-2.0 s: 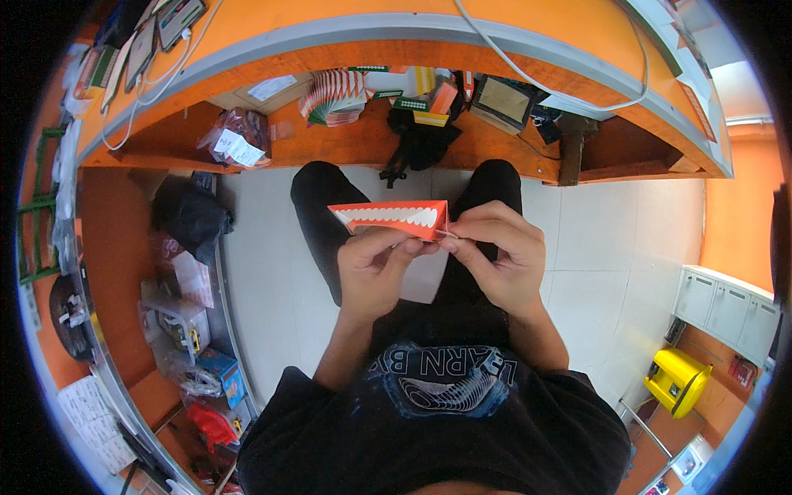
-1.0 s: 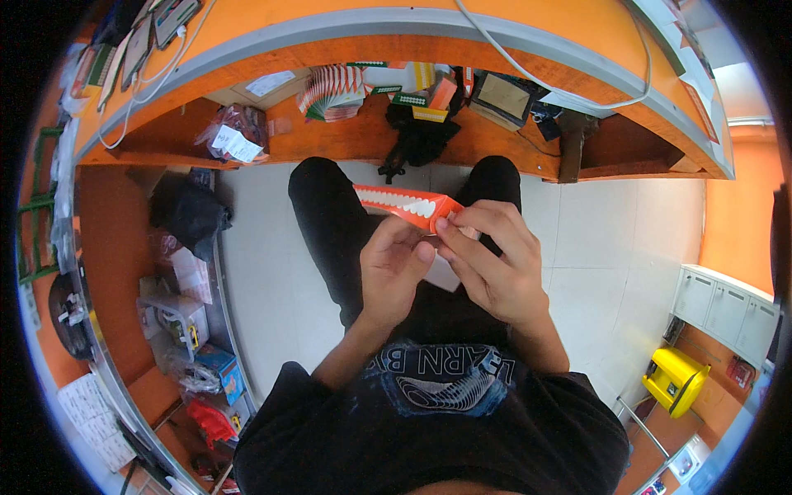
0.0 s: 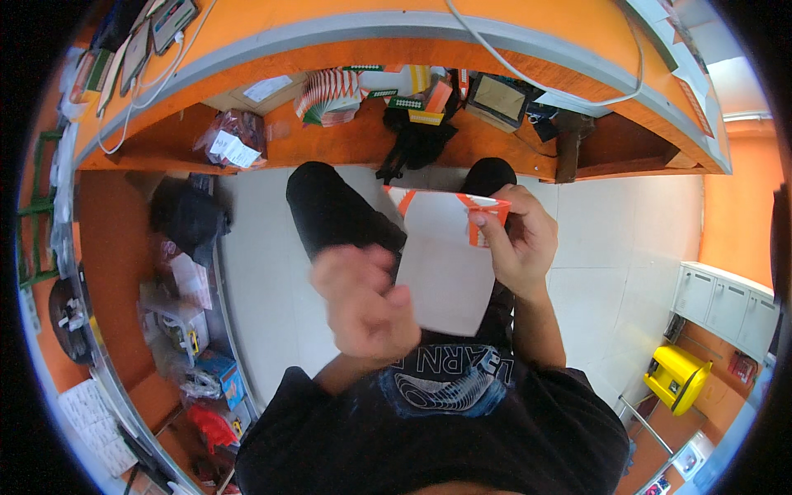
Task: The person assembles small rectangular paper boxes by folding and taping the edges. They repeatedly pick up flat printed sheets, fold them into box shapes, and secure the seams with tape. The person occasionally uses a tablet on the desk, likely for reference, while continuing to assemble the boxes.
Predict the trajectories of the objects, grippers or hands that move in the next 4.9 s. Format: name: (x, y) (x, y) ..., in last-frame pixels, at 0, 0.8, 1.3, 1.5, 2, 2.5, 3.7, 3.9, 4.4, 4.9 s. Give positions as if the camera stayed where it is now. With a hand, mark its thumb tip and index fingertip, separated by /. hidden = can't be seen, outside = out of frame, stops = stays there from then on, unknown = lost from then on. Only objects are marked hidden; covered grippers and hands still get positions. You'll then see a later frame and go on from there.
folded orange, green and white paper box: (448, 241) (468, 229) (334, 98) (323, 103) (333, 110) hidden (325, 112) stops
printed paper box sheet with flaps: (671, 56) (671, 56) (671, 56) (671, 56) (699, 42) (430, 135) (481, 188) (439, 154) (410, 180) (515, 172)
left hand: (399, 272)/(383, 237) (429, 215)/(433, 229) (326, 76)/(333, 75) (321, 90)/(320, 86) (316, 128)/(319, 122) (430, 197)/(410, 149) (413, 230)/(422, 189) (393, 205)/(396, 185) (375, 263)/(323, 160) (429, 225)/(413, 184)
right hand: (464, 220)/(474, 209) (507, 199)/(506, 206) (702, 146)/(712, 141) (685, 119)/(702, 105) (731, 148)/(732, 142) (491, 265)/(488, 258) (456, 229)/(535, 135) (457, 230)/(523, 147) (527, 195)/(514, 168) (485, 205)/(477, 188)

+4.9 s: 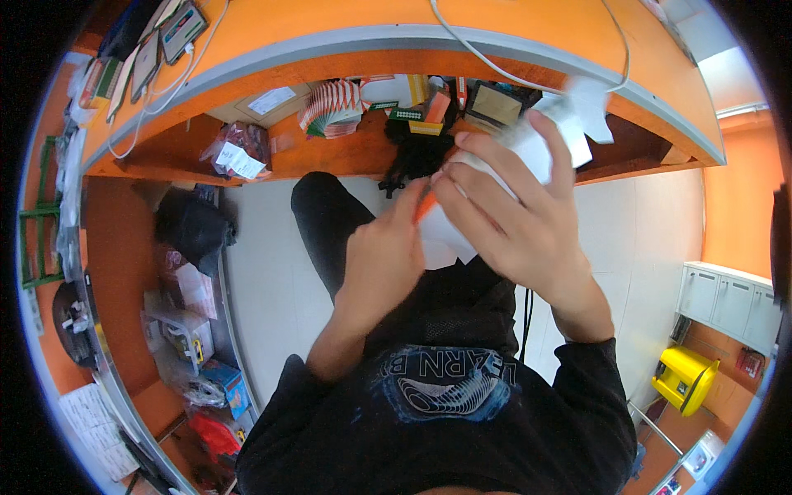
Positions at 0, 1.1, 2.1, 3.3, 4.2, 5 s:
printed paper box sheet with flaps: (507, 173) (441, 164) (375, 218) (343, 210) (324, 203) (339, 187)
left hand: (428, 228)/(412, 189) (387, 231)/(376, 193) (381, 238)/(366, 214) (398, 241)/(392, 220) (386, 235)/(344, 214) (376, 216)/(359, 192)
right hand: (479, 205)/(470, 187) (484, 191)/(479, 175) (457, 210)/(450, 185) (421, 244)/(412, 199) (422, 234)/(416, 215) (434, 249)/(438, 223)

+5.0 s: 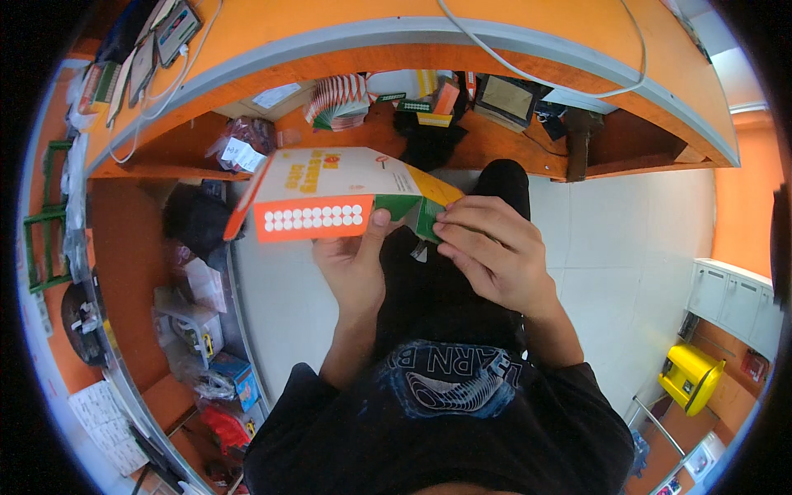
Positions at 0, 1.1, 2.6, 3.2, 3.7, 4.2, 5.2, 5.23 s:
printed paper box sheet with flaps: (340, 188) (368, 260) (458, 174) (516, 220) (492, 226) (514, 225) (535, 272) (535, 271)
left hand: (380, 216)/(362, 191) (398, 246)/(385, 207) (415, 226)/(389, 203) (444, 231)/(456, 208) (436, 231)/(448, 202) (432, 225)/(420, 209) (457, 254)/(460, 240) (457, 255)/(458, 241)
right hand: (440, 251)/(444, 225) (442, 232)/(444, 225) (513, 201)/(518, 192) (446, 231)/(459, 221) (483, 213)/(484, 207) (482, 237)/(486, 211) (475, 227)/(488, 198) (475, 227)/(488, 199)

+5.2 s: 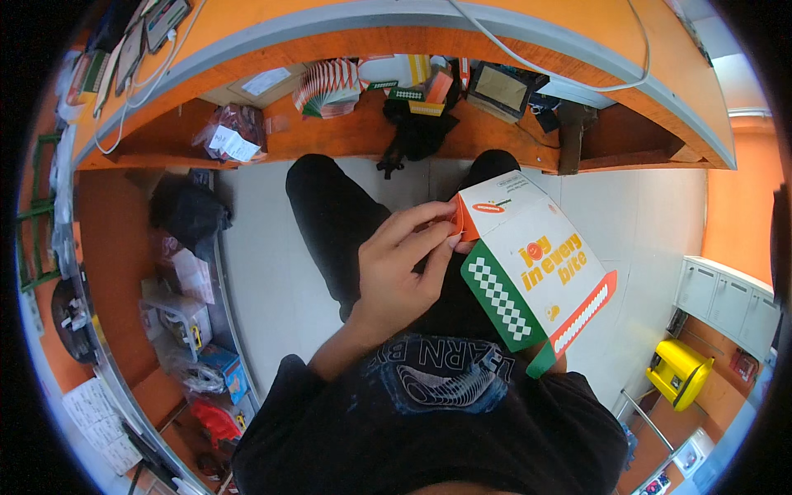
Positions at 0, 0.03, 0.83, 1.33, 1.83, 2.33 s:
printed paper box sheet with flaps: (530, 257) (530, 257) (514, 219) (391, 181) (381, 201) (423, 198)
left hand: (450, 236)/(453, 222) (450, 238)/(452, 223) (448, 223)/(437, 190) (353, 174)/(346, 164) (405, 258)/(400, 256) (407, 177)/(425, 156)
right hand: (468, 209)/(482, 180) (469, 210)/(483, 181) (438, 230)/(441, 210) (449, 221)/(476, 167) (491, 193)/(483, 182) (476, 209)/(462, 196)

